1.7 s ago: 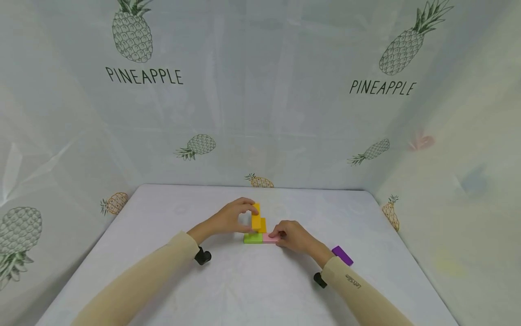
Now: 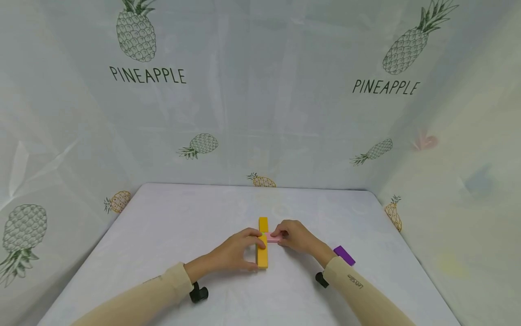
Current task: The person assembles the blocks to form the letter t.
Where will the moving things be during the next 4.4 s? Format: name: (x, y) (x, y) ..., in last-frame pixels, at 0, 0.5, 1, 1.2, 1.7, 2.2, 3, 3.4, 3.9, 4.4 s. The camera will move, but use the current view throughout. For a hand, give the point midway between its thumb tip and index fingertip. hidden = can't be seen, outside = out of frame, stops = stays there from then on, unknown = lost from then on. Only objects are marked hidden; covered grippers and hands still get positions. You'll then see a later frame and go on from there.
long yellow block: (262, 252) (263, 258) (266, 260) (265, 260) (265, 262) (266, 262) (266, 261) (265, 260) (266, 257) hidden
left hand: (262, 263) (264, 268) (266, 271) (266, 272) (266, 273) (267, 272) (265, 270) stops

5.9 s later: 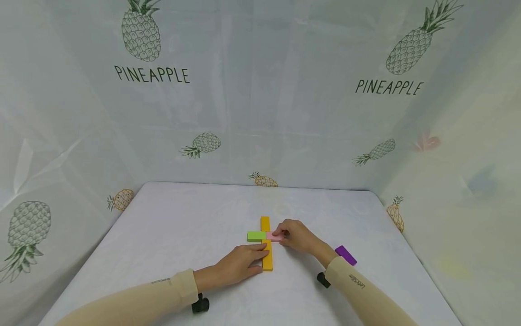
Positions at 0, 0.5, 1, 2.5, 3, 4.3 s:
right hand: (278, 242) (277, 242) (277, 241) (317, 245) stops

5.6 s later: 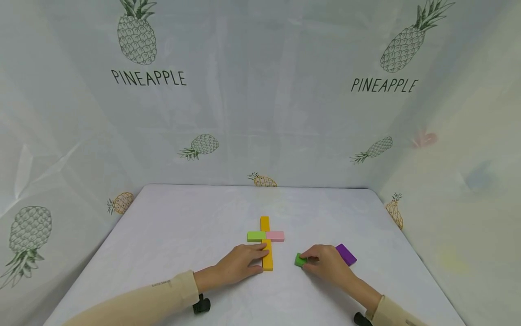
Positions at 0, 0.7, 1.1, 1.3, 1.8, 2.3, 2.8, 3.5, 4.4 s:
small green square block: (300, 260) (289, 270) (282, 273) (280, 275) (278, 275) (277, 277) stops
right hand: (304, 266) (291, 278) (283, 282) (281, 283) (280, 286) (278, 287) (275, 287) stops

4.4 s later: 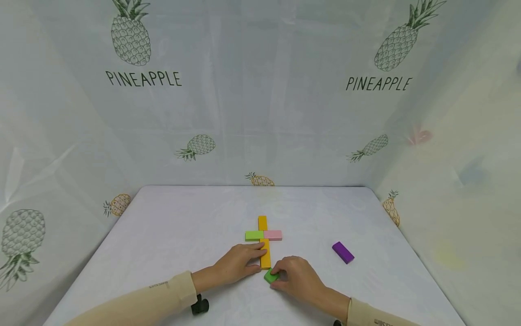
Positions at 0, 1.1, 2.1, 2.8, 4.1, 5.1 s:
right hand: (271, 286) (280, 280) (332, 254) (344, 256) stops

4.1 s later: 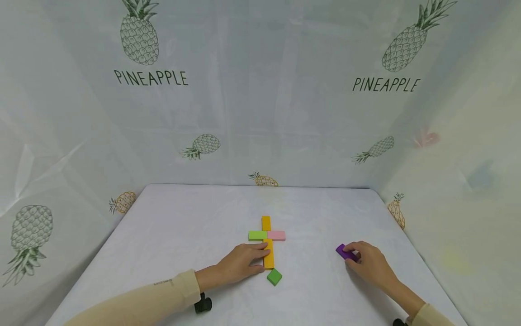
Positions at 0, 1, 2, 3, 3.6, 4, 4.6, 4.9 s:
purple block: (347, 254) (347, 253) (330, 256) (309, 266) (305, 268) (303, 270) (298, 277) (296, 279)
right hand: (349, 261) (350, 260) (333, 263) (312, 274) (307, 277) (305, 279) (300, 286) (299, 288)

